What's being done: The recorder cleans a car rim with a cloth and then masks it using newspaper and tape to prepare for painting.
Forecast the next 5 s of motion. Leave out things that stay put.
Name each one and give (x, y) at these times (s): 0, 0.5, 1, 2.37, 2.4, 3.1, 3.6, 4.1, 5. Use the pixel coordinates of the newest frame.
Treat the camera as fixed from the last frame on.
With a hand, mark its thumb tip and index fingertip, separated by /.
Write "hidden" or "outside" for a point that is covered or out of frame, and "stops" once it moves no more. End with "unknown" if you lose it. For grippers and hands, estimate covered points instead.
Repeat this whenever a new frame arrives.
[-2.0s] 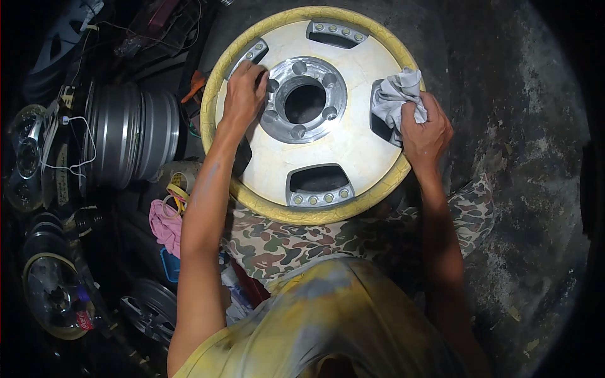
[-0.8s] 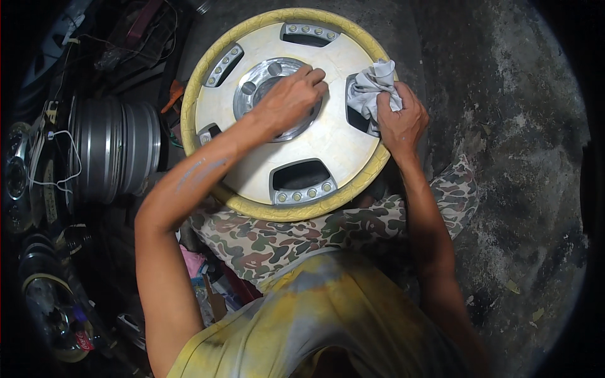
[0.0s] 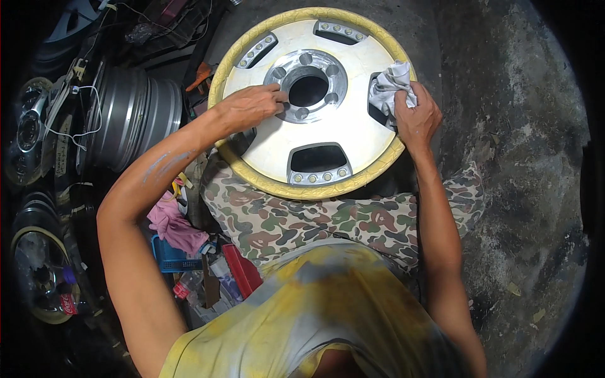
white cloth: (390, 88) (391, 88) (391, 88) (394, 89) (396, 89) (270, 84) (348, 45) (275, 96) (352, 149)
left hand: (268, 111)/(273, 111) (285, 123)/(292, 120) (310, 63)/(309, 64) (186, 109)/(187, 101) (182, 124)/(182, 118) (197, 209)/(200, 199) (274, 199)/(271, 184) (315, 207)/(312, 182) (314, 195)/(309, 184)
right hand: (404, 90)/(410, 84) (404, 90)/(410, 85) (405, 90)/(410, 84) (407, 90)/(415, 83) (409, 88)/(418, 83) (285, 101)/(284, 100) (355, 61)/(348, 49) (285, 130)/(289, 124) (341, 179)/(341, 172)

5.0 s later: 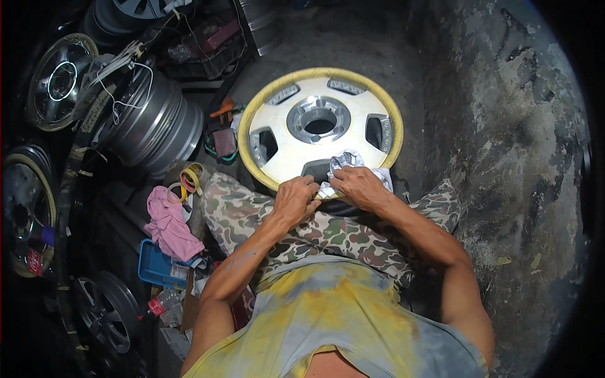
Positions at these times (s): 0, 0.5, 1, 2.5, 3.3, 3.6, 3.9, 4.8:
chrome car rim with masked face and yellow taped edge: (320, 132) (334, 158) (318, 107) (295, 116) stops
white cloth: (350, 166) (340, 104) (445, 96) (336, 115) (328, 98) (325, 90) (335, 104) (358, 104)
left hand: (317, 203)/(314, 193) (335, 128)/(317, 127) (293, 35)/(278, 41) (244, 48)/(242, 61) (247, 50)/(250, 62) stops
right hand: (340, 191)/(340, 185) (348, 125)/(355, 107) (457, 89)/(460, 89) (331, 139)/(330, 129) (327, 68)/(324, 65) (338, 94)/(336, 83) (345, 113)/(345, 104) (339, 119)/(339, 112)

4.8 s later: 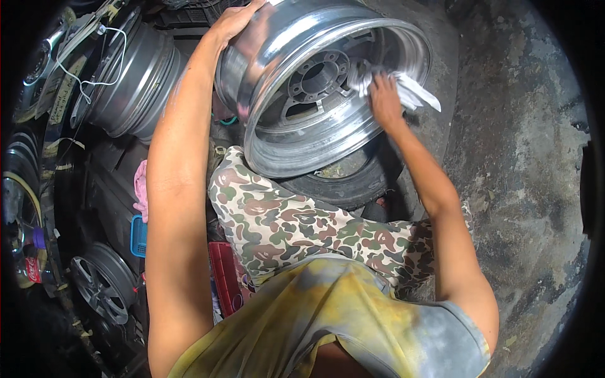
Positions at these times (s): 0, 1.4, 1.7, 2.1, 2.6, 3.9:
white cloth: (395, 87) hidden (385, 78) (369, 73) (346, 66) (322, 127)
left hand: outside/(265, 14) outside/(270, 16) (273, 0)/(272, 20) outside/(267, 18) outside/(273, 15) (277, 4)/(279, 21)
right hand: (369, 98)/(371, 89) (329, 42)/(321, 32) (372, 84)/(376, 86) (314, 67)/(317, 59) (355, 62)/(357, 57) (334, 129)/(336, 127)

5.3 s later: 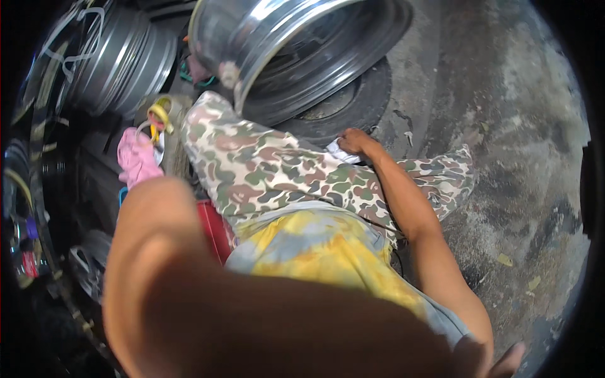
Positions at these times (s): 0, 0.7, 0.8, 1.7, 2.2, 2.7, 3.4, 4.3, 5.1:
chrome car rim with masked face and yellow taped edge: (298, 47) (298, 47) (298, 47) (315, 67) (300, 28) (299, 22) (294, 32) stops
white cloth: (341, 152) (336, 89) (334, 90) (316, 95) (302, 100) (303, 113) (305, 128) stops
left hand: (363, 276)/(398, 255) (230, 156)/(192, 123) (227, 154)/(189, 125) (284, 90)/(275, 60) (285, 72)/(273, 37) (285, 68)/(271, 35) (218, 181)/(203, 159) (168, 149)/(169, 148) (193, 239)/(187, 239)
right hand: (339, 141)/(342, 141) (334, 73)/(330, 60) (305, 85)/(301, 72) (319, 113)/(319, 99) (331, 35)/(338, 16) (307, 117)/(307, 109) (326, 197)/(326, 194) (356, 185)/(353, 180) (355, 187)/(356, 178)

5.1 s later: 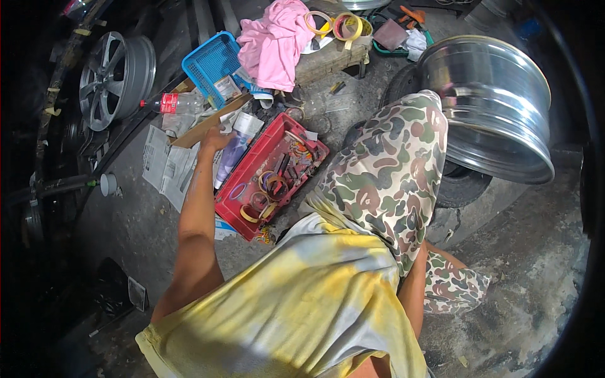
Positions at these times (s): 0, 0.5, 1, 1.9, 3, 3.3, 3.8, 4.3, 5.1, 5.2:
newspaper sheet with red gala advert: hidden hidden hidden hidden (382, 158) (391, 144) (410, 180) (467, 216) (437, 182) (434, 178)
folded purple and white paper: (236, 146) (288, 124) (313, 143) (313, 143) hidden hidden hidden hidden hidden hidden
left hand: (234, 135)/(225, 129) (280, 150)/(276, 139) (239, 138)/(236, 137) (233, 164)/(220, 154) (407, 250)/(411, 242) (437, 214)/(439, 204) (435, 106)/(428, 93) (504, 186)/(489, 178) (491, 151)/(477, 147) (465, 135)/(451, 126)
right hand: (405, 231)/(409, 226) (409, 232)/(413, 232) (410, 232)/(412, 230) (415, 228)/(412, 222) (435, 222)/(426, 198) (423, 207)/(416, 204) (436, 227)/(435, 225) (506, 198)/(511, 183) (474, 200)/(477, 180) (479, 201)/(480, 185)

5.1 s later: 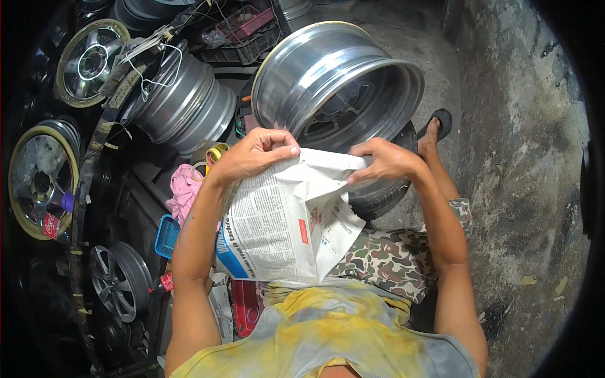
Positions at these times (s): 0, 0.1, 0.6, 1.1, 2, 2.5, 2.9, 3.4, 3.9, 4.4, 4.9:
newspaper sheet with red gala advert: (295, 213) (300, 210) (319, 194) (313, 195) (302, 199) (284, 209) (282, 211) (332, 188) (362, 190) (378, 190) (407, 160)
newspaper half with blue banner: hidden hidden hidden hidden hidden hidden hidden (220, 231) (242, 286) (250, 283) (250, 283)
left hand: (294, 154)/(292, 161) (274, 168)/(271, 171) (237, 183)/(238, 173) (218, 163)/(221, 172) (199, 205)/(207, 198) (188, 202)/(193, 201) (174, 216)/(179, 213) (168, 231)/(172, 227) (225, 282)/(210, 275) (274, 185)/(269, 179) (255, 79)/(251, 81)
right hand: (351, 183)/(348, 165) (366, 175)/(363, 161) (411, 102)/(404, 102) (408, 134)/(402, 133) (391, 175)/(384, 160) (351, 187)/(357, 151) (334, 165)/(327, 166) (368, 156)/(363, 159) (399, 179)/(394, 180) (419, 188)/(415, 186) (430, 132)/(430, 130)

